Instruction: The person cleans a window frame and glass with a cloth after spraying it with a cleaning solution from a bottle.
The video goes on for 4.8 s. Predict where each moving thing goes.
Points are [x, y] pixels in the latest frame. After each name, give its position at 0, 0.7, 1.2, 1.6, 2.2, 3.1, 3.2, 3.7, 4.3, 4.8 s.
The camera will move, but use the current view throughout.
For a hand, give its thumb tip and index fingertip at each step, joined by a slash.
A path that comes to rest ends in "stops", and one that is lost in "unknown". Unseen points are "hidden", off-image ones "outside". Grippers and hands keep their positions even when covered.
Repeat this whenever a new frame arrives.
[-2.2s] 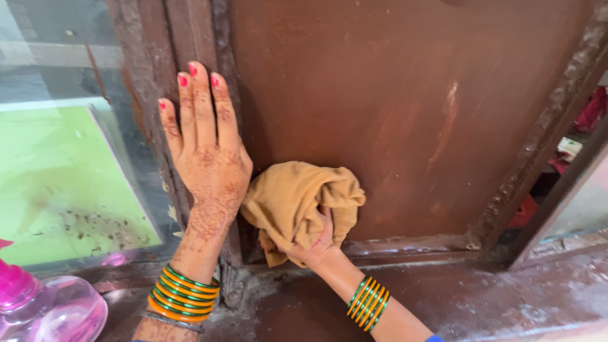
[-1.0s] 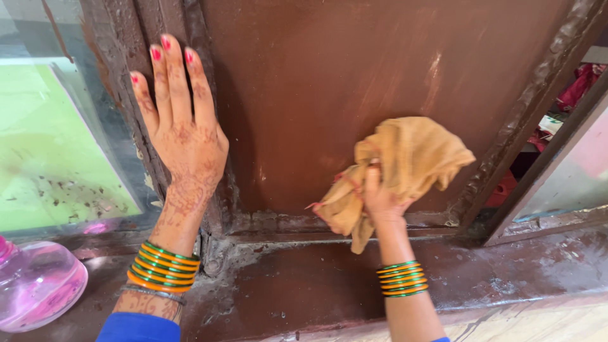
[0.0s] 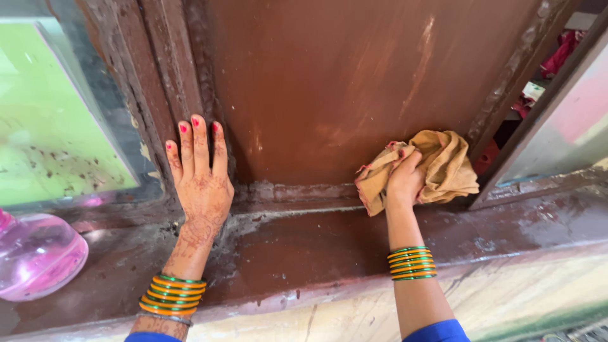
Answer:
tan cleaning cloth: [426, 169] [336, 172] [271, 191] [310, 193] [453, 193] [341, 180] [328, 177] [400, 149] [376, 160] [287, 161]
left hand: [217, 158]/[214, 124] [214, 175]/[217, 133] [239, 217]/[215, 175] [247, 226]/[223, 183] [246, 225]/[225, 184] [246, 226]/[223, 181] [247, 226]/[225, 178] [232, 147]/[211, 99] [216, 134]/[205, 102] [215, 137]/[205, 105]
right hand: [417, 148]/[444, 143] [299, 190]/[306, 172] [250, 221]/[234, 196] [300, 220]/[291, 200] [433, 213]/[432, 201] [314, 205]/[309, 181] [308, 203]/[305, 174] [369, 174]/[389, 140] [343, 178]/[345, 154] [258, 176]/[257, 156]

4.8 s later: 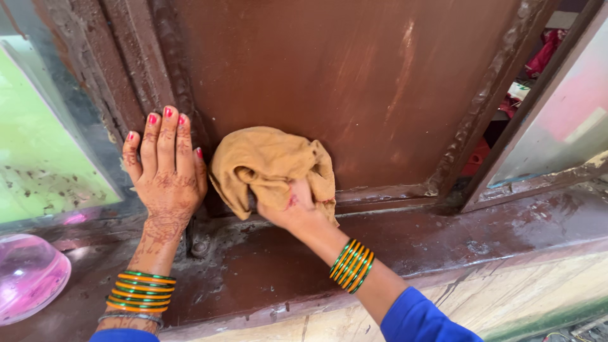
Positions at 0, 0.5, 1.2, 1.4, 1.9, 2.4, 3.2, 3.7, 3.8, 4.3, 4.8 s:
tan cleaning cloth: [272, 169] [396, 136] [344, 137] [278, 153] [337, 127] [438, 134] [261, 110] [396, 100] [430, 104] [407, 95] [279, 80]
left hand: [195, 149]/[183, 118] [192, 149]/[180, 118] [218, 156]/[194, 115] [206, 153]/[185, 110] [187, 112]/[154, 62] [184, 104]/[155, 59] [180, 109]/[159, 66] unknown
right hand: [242, 186]/[241, 166] [367, 149]/[391, 142] [301, 158]/[337, 134] [245, 179]/[261, 146] [309, 148]/[337, 124] [412, 128]/[437, 112] [220, 133]/[234, 94] [365, 116]/[401, 89] [398, 108]/[427, 86] [365, 95]/[379, 77] [253, 120]/[269, 76]

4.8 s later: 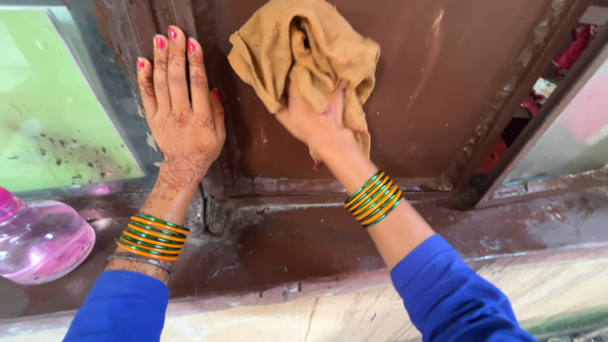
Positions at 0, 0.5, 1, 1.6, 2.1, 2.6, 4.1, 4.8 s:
tan cleaning cloth: [306, 62] [479, 64] [439, 37] [293, 19] [457, 16] [439, 22] outside [475, 115]
left hand: [211, 92]/[191, 42] [208, 88]/[184, 38] [207, 89]/[183, 38] [201, 84]/[178, 28] outside outside outside [185, 1]/outside
right hand: [277, 102]/[296, 57] [435, 57]/[468, 42] [386, 30]/[398, 10] [248, 53]/[259, 8] [402, 11]/outside [377, 21]/[417, 4] outside [441, 93]/[467, 76]

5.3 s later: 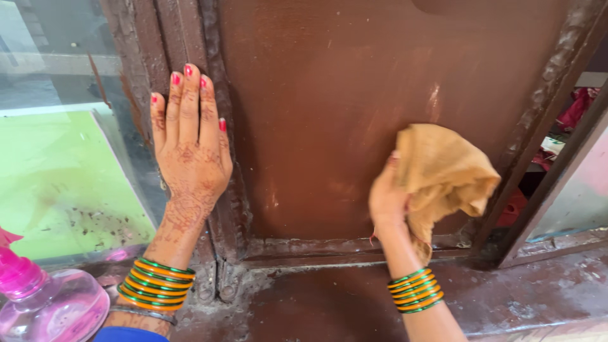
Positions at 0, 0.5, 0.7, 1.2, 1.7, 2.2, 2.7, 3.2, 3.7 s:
tan cleaning cloth: [445, 176] [302, 205] [303, 235] [389, 213] [461, 224] [364, 242] [306, 254] [409, 244] [464, 244]
left hand: [218, 121]/[203, 78] [231, 129]/[218, 86] [232, 131]/[219, 89] [232, 188]/[208, 154] [244, 208]/[220, 175] [245, 212]/[219, 180] [236, 234]/[222, 193] [281, 253]/[262, 214] [325, 259]/[315, 216]
right hand: [402, 154]/[417, 145] [268, 219]/[265, 197] [286, 255]/[280, 225] [363, 225]/[373, 198] [428, 211]/[450, 200] [330, 266]/[328, 241] [285, 283]/[276, 257] [384, 269]/[385, 246] [425, 254]/[458, 225]

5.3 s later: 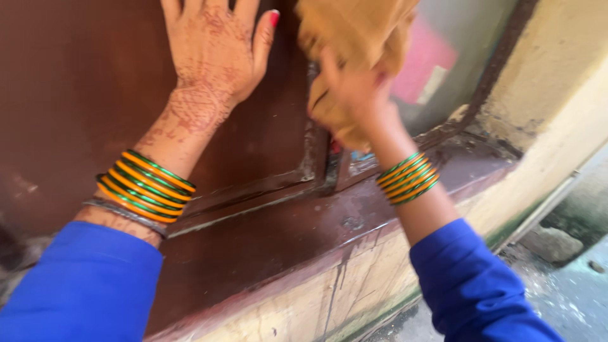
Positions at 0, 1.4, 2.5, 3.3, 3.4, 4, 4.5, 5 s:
tan cleaning cloth: [353, 48] [420, 8] outside outside outside outside [505, 18] outside
right hand: [326, 49]/[348, 11] [401, 0]/outside outside [390, 24]/outside [398, 18]/outside outside [497, 3]/outside outside

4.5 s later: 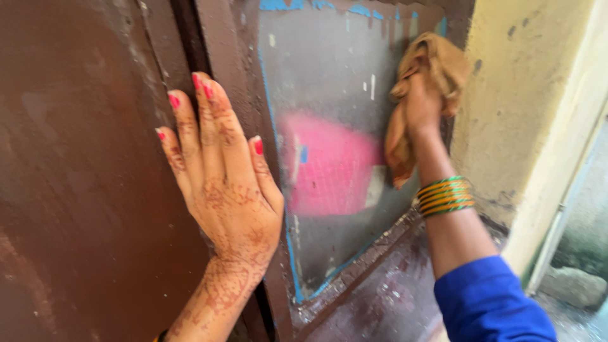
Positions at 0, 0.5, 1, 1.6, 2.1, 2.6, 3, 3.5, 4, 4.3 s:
tan cleaning cloth: [429, 87] [309, 83] [366, 52] [422, 60] [435, 96] [418, 189] [387, 226] [331, 282] [373, 229] [359, 266]
left hand: [257, 138]/[212, 87] [256, 135]/[212, 87] [262, 134]/[216, 86] [270, 135]/[221, 83] [299, 157]/[262, 102] [296, 151]/[266, 100] [291, 198]/[266, 154] [273, 240]/[272, 195] [277, 271]/[282, 234] [279, 274]/[279, 236]
right hand: [415, 76]/[417, 58] [292, 115]/[287, 86] [341, 66]/[336, 51] [400, 63]/[400, 58] [425, 79]/[428, 58] [419, 164]/[425, 152] [377, 208]/[382, 193] [309, 277]/[318, 248] [362, 204]/[357, 194] [341, 247]/[340, 231]

